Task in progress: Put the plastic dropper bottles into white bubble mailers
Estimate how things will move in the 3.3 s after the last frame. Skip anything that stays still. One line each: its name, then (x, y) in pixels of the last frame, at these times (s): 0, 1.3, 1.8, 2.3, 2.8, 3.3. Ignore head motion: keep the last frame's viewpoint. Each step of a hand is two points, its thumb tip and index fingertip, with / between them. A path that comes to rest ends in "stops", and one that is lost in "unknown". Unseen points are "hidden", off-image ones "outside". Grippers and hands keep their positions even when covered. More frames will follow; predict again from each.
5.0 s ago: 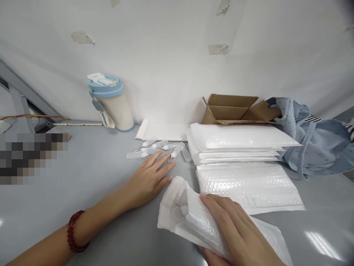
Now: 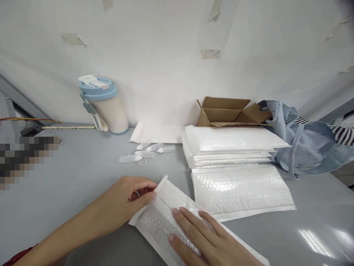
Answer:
white bubble mailer: (191, 233) (193, 239) (239, 231) (239, 185) (234, 185) (237, 180)
right hand: (187, 260)/(170, 236) (187, 263)/(178, 225) outside/(261, 175) (315, 164)/(312, 167) (249, 185)/(247, 169) (259, 212)/(237, 170)

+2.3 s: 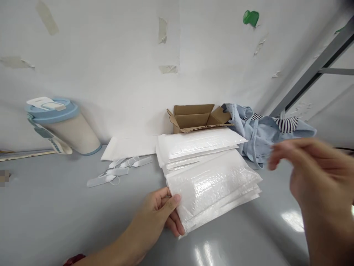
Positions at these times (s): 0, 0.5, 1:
left hand: (186, 190)/(184, 206) (186, 196)/(174, 218) (148, 154)/(147, 156)
right hand: (255, 155)/(256, 158) (216, 184)/(216, 168) (233, 207)/(208, 171)

